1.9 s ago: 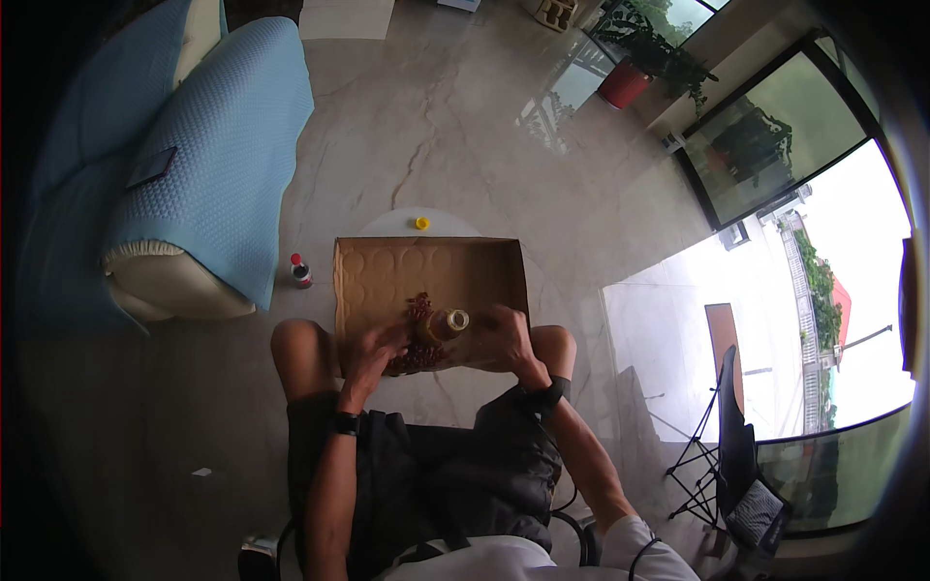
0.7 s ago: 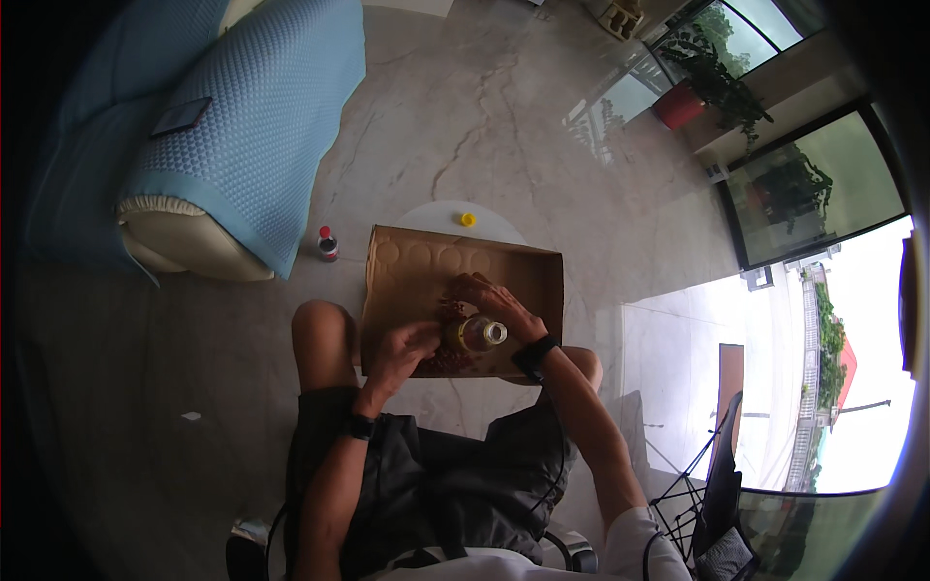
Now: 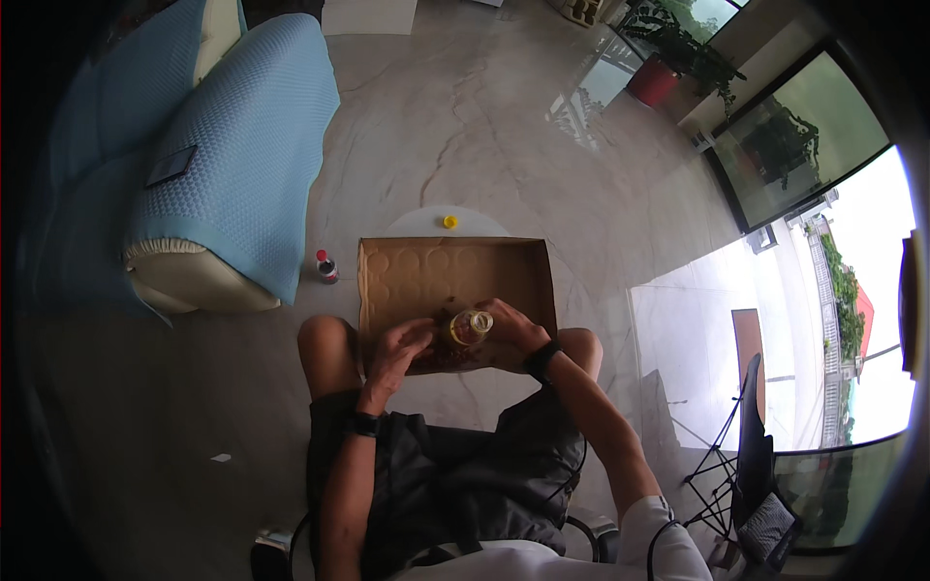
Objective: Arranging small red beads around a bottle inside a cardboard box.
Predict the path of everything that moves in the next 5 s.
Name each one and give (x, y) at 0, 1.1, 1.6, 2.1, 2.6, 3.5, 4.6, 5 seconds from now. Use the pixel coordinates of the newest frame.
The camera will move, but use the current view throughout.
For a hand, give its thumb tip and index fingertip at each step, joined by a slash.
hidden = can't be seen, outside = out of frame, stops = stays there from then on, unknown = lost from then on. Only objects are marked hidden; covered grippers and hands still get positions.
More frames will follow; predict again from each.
small red beads: (462, 346) (487, 319) (490, 317) (487, 316) (442, 358) (462, 357) (514, 322) (503, 320)
right hand: (473, 339)/(468, 319) (493, 324)/(490, 314) (495, 327)/(491, 313) (487, 330)/(482, 315) (497, 328)/(498, 307) (456, 347)/(456, 330) (515, 325)/(511, 318) (507, 328)/(503, 312)

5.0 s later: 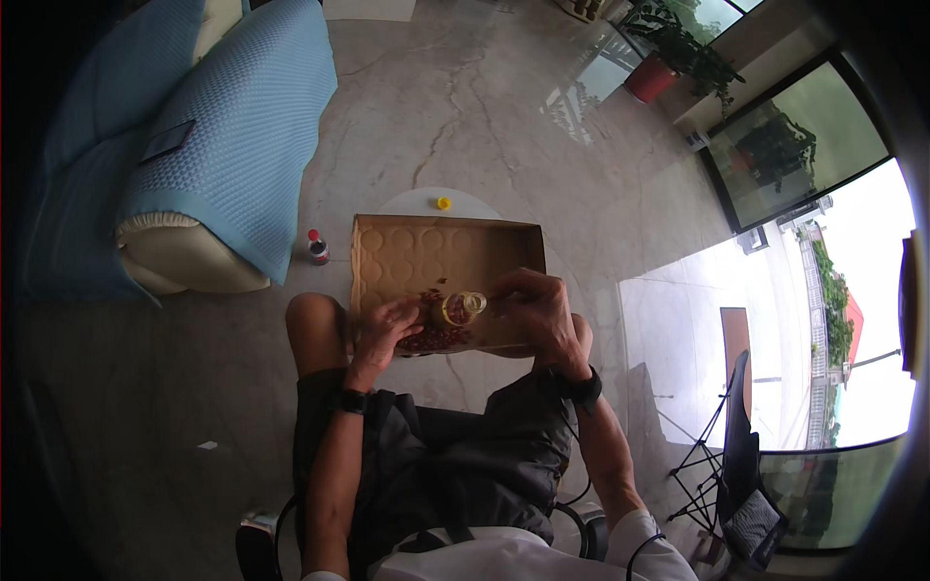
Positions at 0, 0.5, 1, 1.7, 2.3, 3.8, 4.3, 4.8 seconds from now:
small red beads: (494, 299) (493, 296) (485, 297) (431, 340) (432, 332) (419, 293) (475, 290) (484, 292)
left hand: (413, 309)/(418, 299) (413, 309)/(417, 300) (413, 309)/(418, 300) (408, 310)/(413, 300) (428, 339)/(415, 311) (412, 287)/(412, 284) (456, 293)/(456, 282) (460, 291)/(462, 279)
right hand: (499, 306)/(495, 290) (493, 295)/(488, 279) (485, 297)/(482, 285) (495, 306)/(492, 287) (488, 322)/(485, 312) (478, 319)/(479, 311) stops

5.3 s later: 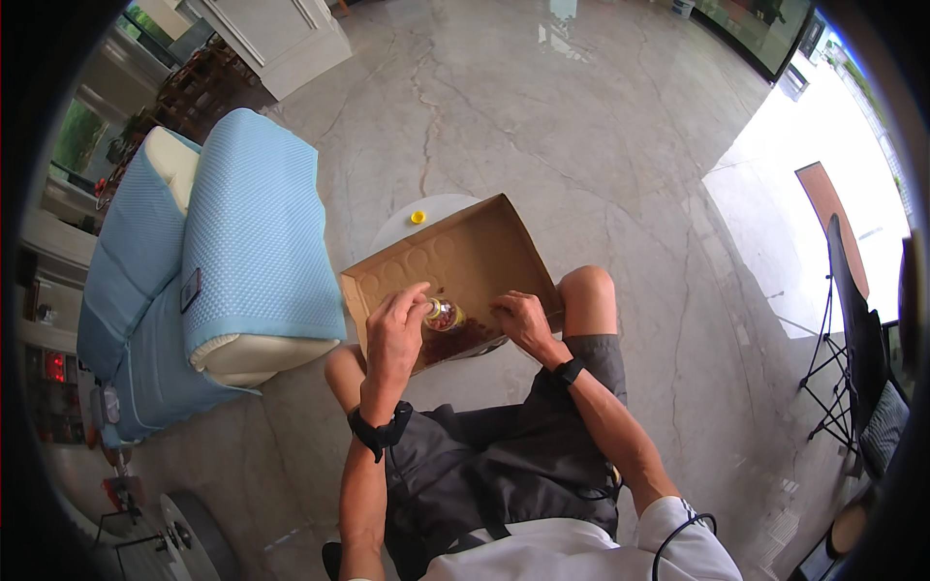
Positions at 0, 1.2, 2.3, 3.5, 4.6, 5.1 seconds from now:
small red beads: (426, 305) (443, 341) (397, 310) (418, 303) (379, 310) (390, 309)
left hand: (426, 304)/(425, 286) (448, 349)/(424, 338) (405, 305)/(404, 294) (419, 303)/(423, 289) (369, 293)/(381, 290) (378, 298)/(392, 288)

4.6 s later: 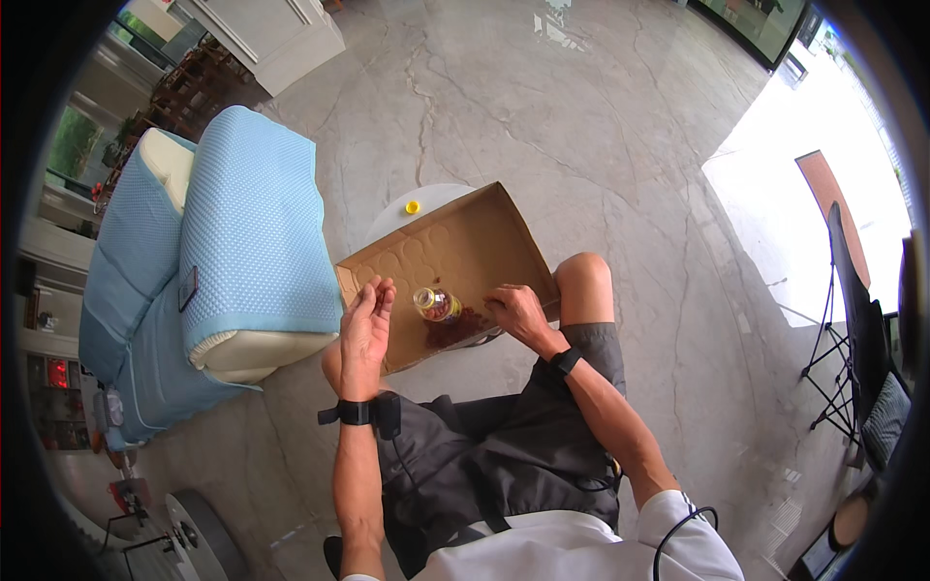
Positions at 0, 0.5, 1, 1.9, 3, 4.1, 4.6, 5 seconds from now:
small red beads: (378, 299) (389, 298) (416, 297) (429, 293) (467, 325) (450, 324) (462, 313) (471, 307)
left hand: (367, 283)/(379, 279) (375, 288)/(389, 277) (404, 294)/(411, 286) (422, 295)/(433, 280) (400, 289)/(393, 265) (424, 312)/(427, 305) (406, 312)/(411, 303) (395, 315)/(395, 304)
right hand: (491, 303)/(488, 297) (495, 303)/(492, 296) (496, 303)/(492, 297) (494, 303)/(491, 298) (499, 302)/(496, 295) (469, 302)/(470, 300) (476, 302)/(475, 295) (477, 303)/(480, 297)

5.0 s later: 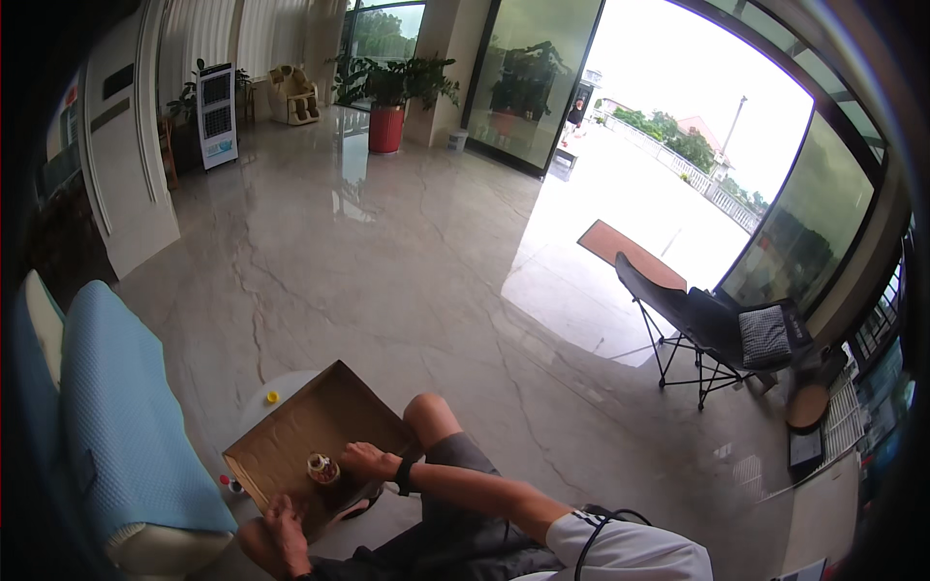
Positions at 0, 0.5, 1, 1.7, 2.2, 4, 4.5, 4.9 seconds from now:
small red beads: (346, 474) (363, 456) (333, 434) (319, 456) (313, 456) (319, 455) (335, 495) (335, 495)
right hand: (349, 469)/(349, 464) (361, 468)/(363, 457) (334, 438)/(326, 433) (323, 460)/(313, 458) (322, 472)/(323, 461) (319, 455)/(307, 444) (321, 464)/(311, 455) (358, 438)/(347, 428)

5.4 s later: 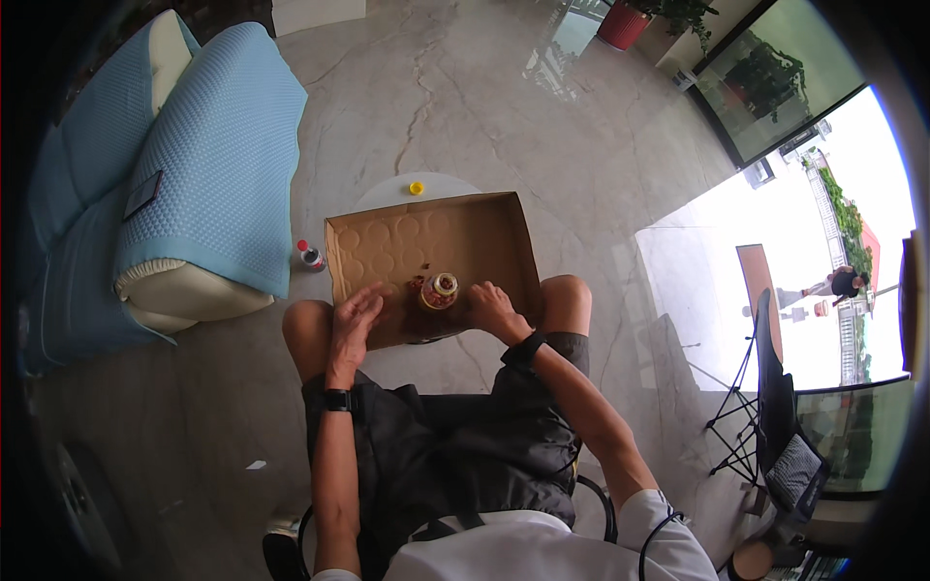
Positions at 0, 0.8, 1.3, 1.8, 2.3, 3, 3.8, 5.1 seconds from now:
small red beads: (439, 322) (457, 315) (449, 315) (468, 308) (479, 268) (443, 272) (450, 277) (429, 322)
right hand: (463, 313)/(471, 300) (461, 304)/(463, 300) (457, 311)/(458, 306) (465, 307)/(468, 302) (487, 273)/(481, 262) (458, 271)/(452, 262) (465, 279)/(457, 270) (480, 276)/(480, 272)

